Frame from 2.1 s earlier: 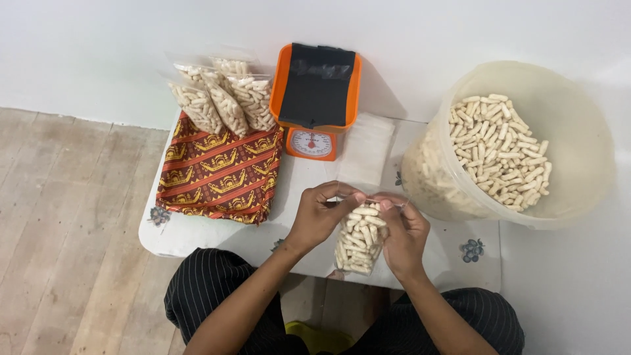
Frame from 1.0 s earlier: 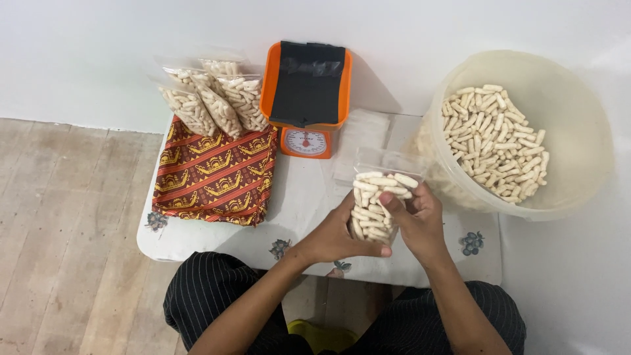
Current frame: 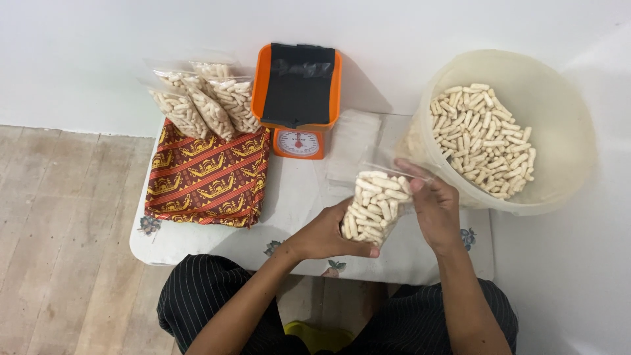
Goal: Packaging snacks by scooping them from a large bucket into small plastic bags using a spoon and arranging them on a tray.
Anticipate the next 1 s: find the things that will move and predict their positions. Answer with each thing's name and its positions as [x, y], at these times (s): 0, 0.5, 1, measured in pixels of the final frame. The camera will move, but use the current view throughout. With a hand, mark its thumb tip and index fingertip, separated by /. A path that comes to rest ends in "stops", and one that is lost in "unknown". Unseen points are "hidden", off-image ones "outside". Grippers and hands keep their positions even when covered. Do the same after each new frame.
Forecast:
left hand: [370, 255]/[370, 203] [363, 266]/[372, 231] [364, 261]/[372, 227]
right hand: [418, 178]/[402, 163] [401, 193]/[393, 183] [381, 219]/[377, 191]

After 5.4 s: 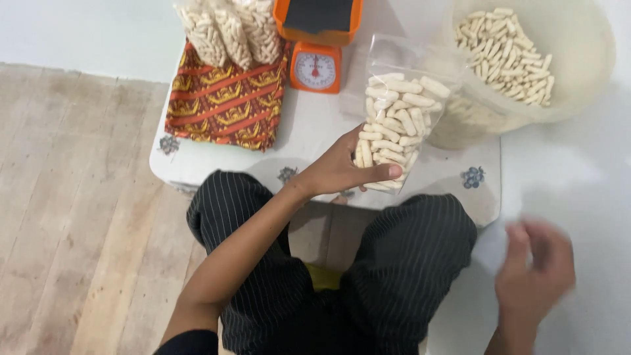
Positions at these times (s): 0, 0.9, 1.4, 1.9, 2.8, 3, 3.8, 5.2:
clear zip bag filled with snacks: [398, 120] [384, 96] [384, 97] [385, 105] [369, 130] [368, 133] [373, 128] outside
left hand: [392, 174]/[393, 138] [378, 146]/[380, 105] [376, 134]/[381, 114] [376, 139]/[380, 124] [368, 107]/[365, 100] [365, 107]/[364, 104] [362, 111]/[370, 96] outside
right hand: [511, 234]/[520, 230] [384, 124]/[388, 95] [384, 117]/[388, 93] [383, 116]/[387, 94] [389, 91]/[374, 98] [377, 104]/[374, 105] [416, 78]/[391, 89] outside

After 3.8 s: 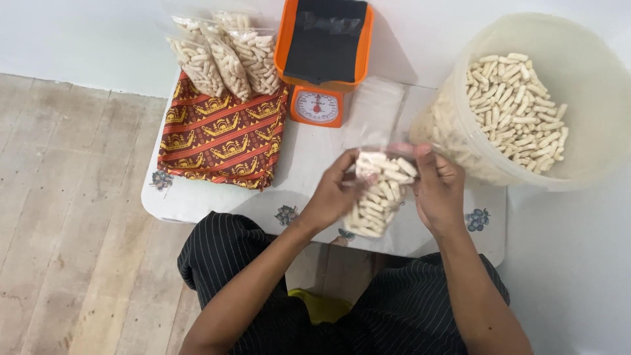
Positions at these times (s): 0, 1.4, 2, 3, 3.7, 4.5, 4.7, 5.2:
clear zip bag filled with snacks: [380, 190] [321, 11] [319, 10] [319, 9] [319, 8] [217, 6] [225, 66] [258, 95]
left hand: [369, 174]/[377, 155] [310, 43]/[299, 14] [313, 43]/[295, 15] [313, 40]/[291, 8] [316, 44]/[296, 21] [227, 47]/[199, 18] [226, 94]/[213, 78] [253, 109]/[242, 101]
right hand: [427, 144]/[399, 148] [329, 34]/[341, 9] [334, 39]/outside [336, 39]/[357, 8] [329, 47]/[344, 23] [219, 44]/[242, 11] [231, 96]/[249, 73] [265, 112]/[281, 85]

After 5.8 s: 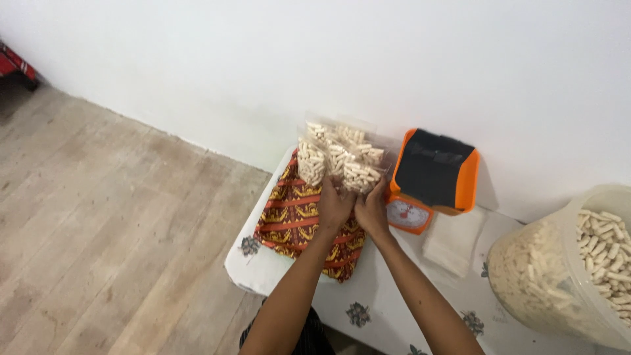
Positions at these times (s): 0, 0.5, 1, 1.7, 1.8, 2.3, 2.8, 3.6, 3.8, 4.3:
empty clear zip bag: hidden hidden hidden [446, 245] [448, 249] [467, 272] [473, 302] [437, 306] [436, 310] [446, 292]
left hand: [352, 189]/[338, 180] [354, 189]/[333, 183] [357, 189]/[331, 187] [354, 194]/[339, 191] [352, 196]/[332, 194] [421, 262]/[394, 253] [442, 292]/[435, 286] [450, 303]/[433, 307] [451, 309]/[432, 312] [454, 304]/[439, 317]
right hand: [360, 193]/[380, 173] [363, 191]/[381, 172] [364, 226]/[374, 205] [450, 280]/[445, 264] [460, 282]/[453, 269] [508, 293]/[500, 278] [457, 305]/[451, 286] [439, 327]/[435, 285] [438, 327]/[427, 290] [448, 312]/[443, 284]

